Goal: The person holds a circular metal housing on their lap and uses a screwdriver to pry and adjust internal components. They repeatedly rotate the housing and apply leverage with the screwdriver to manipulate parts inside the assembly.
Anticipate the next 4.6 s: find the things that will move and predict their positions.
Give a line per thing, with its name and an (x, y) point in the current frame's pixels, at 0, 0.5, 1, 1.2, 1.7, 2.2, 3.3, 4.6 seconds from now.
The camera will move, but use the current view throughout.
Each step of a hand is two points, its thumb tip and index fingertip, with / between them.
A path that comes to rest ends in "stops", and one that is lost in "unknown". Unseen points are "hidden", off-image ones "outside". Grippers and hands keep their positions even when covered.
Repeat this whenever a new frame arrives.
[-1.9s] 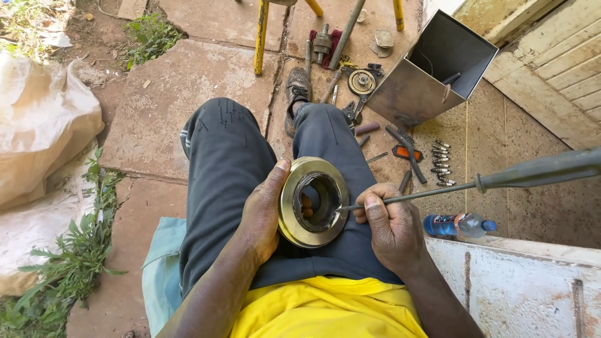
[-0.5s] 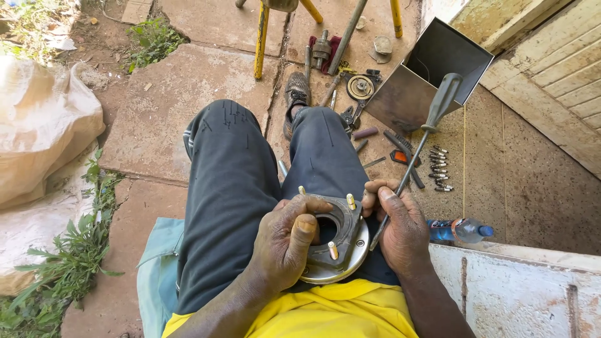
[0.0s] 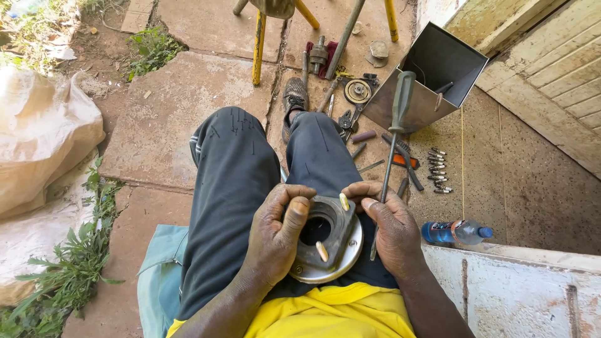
round metal housing with studded flange: (321, 237) (324, 241) (320, 246) (320, 243) (282, 200) (275, 192) (309, 193) (330, 200)
long screwdriver with dark green handle: (393, 152) (453, 152) (457, 178) (447, 190) (452, 210) (427, 213) (368, 266) (384, 211)
left hand: (303, 201)/(315, 197) (339, 228)/(314, 186) (348, 229)/(315, 208) (336, 215)/(321, 206) (243, 165)/(297, 160) (229, 164)/(279, 153) (272, 161)/(289, 164) (312, 176)/(289, 144)
right hand: (369, 206)/(351, 192) (384, 201)/(378, 185) (443, 189)/(412, 183) (430, 199)/(432, 172) (435, 212)/(433, 202) (461, 234)/(445, 214) (389, 298)/(377, 275) (420, 221)/(411, 206)

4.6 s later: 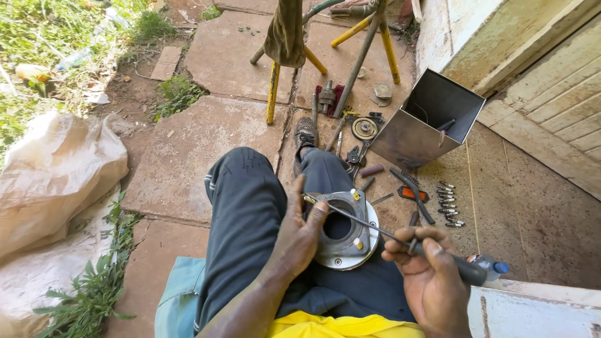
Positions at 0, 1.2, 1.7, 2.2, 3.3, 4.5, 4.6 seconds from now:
round metal housing with studded flange: (342, 229) (348, 219) (355, 225) (358, 230) (365, 270) (350, 264) (352, 264)
long screwdriver with dark green handle: (394, 238) (382, 187) (379, 201) (387, 209) (412, 239) (407, 242) (392, 239)
left hand: (324, 206)/(303, 177) (297, 209)/(327, 227) (315, 220)/(324, 222) (324, 222)/(331, 213) (362, 241)/(371, 249) (339, 213)/(352, 236) (348, 213)/(357, 236)
right hand: (430, 247)/(420, 233) (447, 159)/(421, 167) (453, 170)/(432, 186) (458, 181)/(427, 185) (505, 179)/(455, 173) (502, 181)/(469, 208) (480, 170)/(450, 203)

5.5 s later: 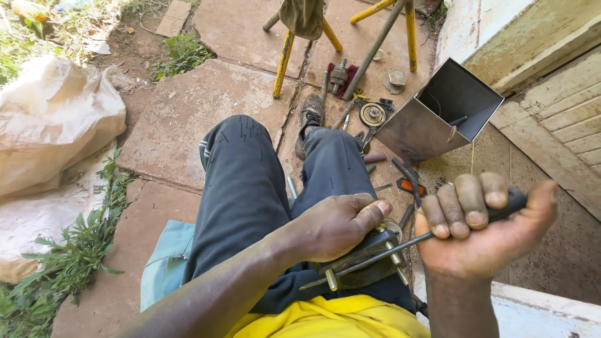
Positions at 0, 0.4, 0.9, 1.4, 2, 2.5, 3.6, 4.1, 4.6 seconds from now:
round metal housing with studded flange: (364, 255) (359, 252) (348, 244) (358, 257) (367, 269) (359, 264) (369, 280) (375, 285) (373, 288)
long screwdriver with dark green handle: (418, 239) (426, 242) (406, 238) (390, 242) (397, 272) (395, 303) (403, 308) (399, 300) (387, 263)
left hand: (383, 205)/(371, 232) (383, 216)/(372, 228) (336, 197)/(347, 215) (355, 215)/(349, 235) (367, 245)/(366, 255) (361, 234)/(335, 254) (382, 248)/(360, 286) (387, 253)/(363, 286) (394, 247)/(365, 282)
right hand: (557, 188)/(500, 210) (578, 195)/(522, 222) (506, 200)/(483, 217) (477, 162)/(456, 200) (489, 213)/(467, 252) (536, 312)/outside (490, 310)/(487, 334) (482, 289)/(479, 318) unknown

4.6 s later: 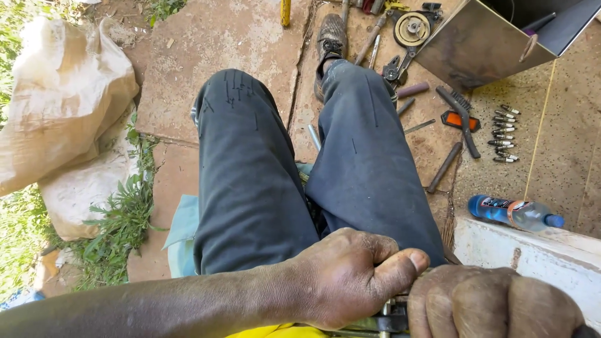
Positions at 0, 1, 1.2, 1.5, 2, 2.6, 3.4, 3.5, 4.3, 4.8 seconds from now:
round metal housing with studded flange: (387, 312) (343, 205) (332, 185) (298, 137) (308, 160) (317, 155) (307, 150) (306, 149) (305, 134) (299, 134)
long screwdriver with dark green handle: (404, 292) (383, 205) (352, 169) (310, 114) (305, 125) (320, 143) (335, 131) (334, 135) (344, 125) (340, 127)
left hand: (418, 262)/(379, 297) (363, 157)/(337, 185) (340, 137)/(333, 171) (300, 99)/(293, 130) (292, 124)/(293, 142) (306, 123)/(307, 138) (293, 147)/(305, 146) (292, 143)/(306, 139) (329, 161)/(315, 134) (323, 157)/(308, 134)

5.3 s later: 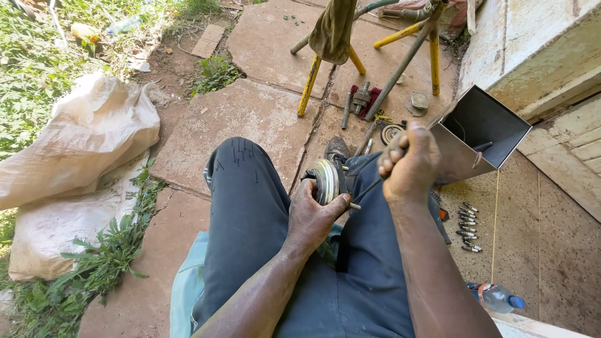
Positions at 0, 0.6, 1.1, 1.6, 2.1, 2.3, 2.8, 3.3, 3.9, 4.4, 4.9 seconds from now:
round metal housing with studded flange: (327, 186) (327, 193) (325, 195) (328, 202) (325, 200) (329, 202) (326, 199) (331, 200) (326, 205) (326, 221) (327, 217)
long screwdriver with dark green handle: (377, 182) (405, 183) (360, 203) (385, 184) (357, 255) (387, 229) (345, 219) (351, 180) (384, 245) (329, 277) (328, 251)
left hand: (348, 196)/(329, 191) (333, 186)/(322, 190) (332, 184)/(318, 198) (337, 187)/(325, 199) (329, 182)/(320, 197) (330, 184)/(320, 197) (334, 184)/(322, 196) (343, 194)/(327, 200) (329, 187)/(320, 201) (321, 188)/(327, 203) (327, 194)/(327, 210)
right hand: (412, 123)/(404, 144) (489, 142)/(462, 160) (394, 195)/(367, 203) (438, 166)/(411, 172) (388, 275)/(374, 274) (452, 214)/(428, 228) (381, 223)/(360, 225) (364, 119)/(356, 140) (449, 290)/(431, 285) outside (292, 304)/(311, 304)

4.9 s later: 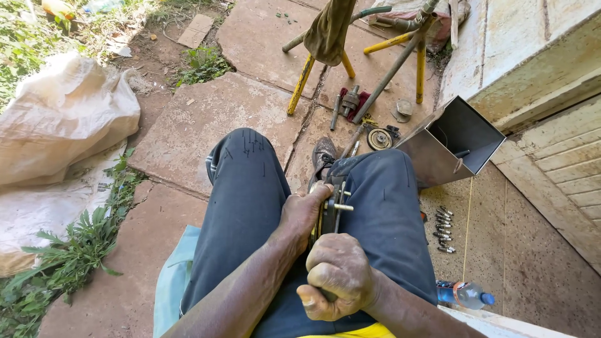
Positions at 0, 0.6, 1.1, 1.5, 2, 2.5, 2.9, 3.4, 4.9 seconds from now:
round metal housing with studded flange: (327, 210) (328, 209) (320, 208) (323, 199) (323, 198) (323, 222) (320, 238) (326, 221) (440, 207)
long screwdriver with dark green handle: (336, 237) (360, 228) (356, 196) (356, 178) (354, 173) (352, 191) (347, 203) (339, 201) (499, 170)
left hand: (328, 188)/(327, 204) (339, 198)/(321, 212) (331, 191)/(310, 214) (334, 191)/(315, 206) (335, 191)/(315, 204) (331, 188)/(319, 196) (327, 194)/(321, 200) (327, 203)/(322, 200) (442, 190)/(457, 161)
right hand: (300, 286)/(318, 285) (374, 246)/(368, 258) (375, 182)/(368, 201) (373, 151)/(367, 173) (367, 143)/(363, 167) (362, 153)/(356, 176) (355, 153)/(350, 176) (337, 143)/(331, 165) (555, 115)/(531, 149)

